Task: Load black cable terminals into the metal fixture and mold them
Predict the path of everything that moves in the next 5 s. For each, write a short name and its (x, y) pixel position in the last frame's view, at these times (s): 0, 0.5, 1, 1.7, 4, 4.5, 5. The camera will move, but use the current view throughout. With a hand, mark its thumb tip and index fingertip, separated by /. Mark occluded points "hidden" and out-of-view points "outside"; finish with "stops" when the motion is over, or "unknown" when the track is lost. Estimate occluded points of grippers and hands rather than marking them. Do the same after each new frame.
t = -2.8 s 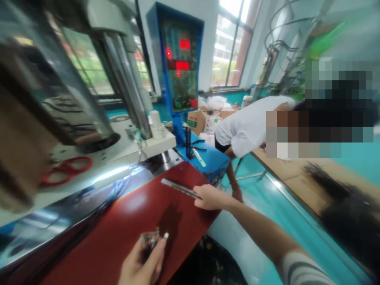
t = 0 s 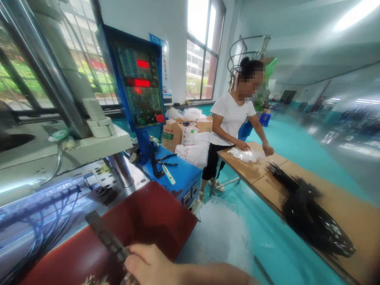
metal fixture bar: (116, 248) (115, 247) (113, 253) (108, 263) (110, 266) (109, 270) (111, 266)
right hand: (128, 262)/(112, 272) (124, 260)/(114, 272) (124, 259)/(116, 272) (112, 269)/(109, 263) (110, 271)/(115, 254) (111, 275)/(112, 259) (110, 271)/(114, 257)

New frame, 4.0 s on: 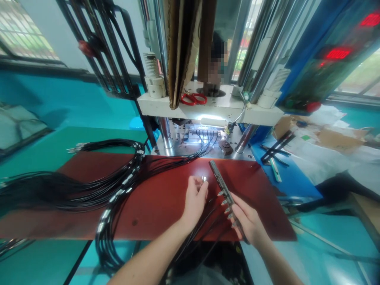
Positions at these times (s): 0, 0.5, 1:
left hand: (207, 182)/(204, 184) (217, 186)/(210, 195) (199, 173)/(202, 184)

